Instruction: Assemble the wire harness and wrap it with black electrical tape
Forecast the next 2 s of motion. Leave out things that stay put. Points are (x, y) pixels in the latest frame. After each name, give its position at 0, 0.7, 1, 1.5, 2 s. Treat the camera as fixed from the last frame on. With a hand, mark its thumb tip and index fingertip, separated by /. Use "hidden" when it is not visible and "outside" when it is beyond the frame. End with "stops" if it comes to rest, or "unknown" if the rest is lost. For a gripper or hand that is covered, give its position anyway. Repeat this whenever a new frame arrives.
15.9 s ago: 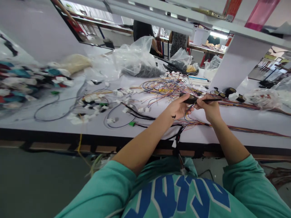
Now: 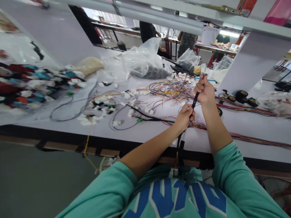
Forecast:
black electrical tape roll: (220, 111) (220, 111) (214, 111) (199, 109) (199, 115)
right hand: (203, 72)/(194, 75) (212, 102)/(211, 103) (213, 114)/(210, 111) (202, 108)/(203, 108) (194, 109)/(192, 109)

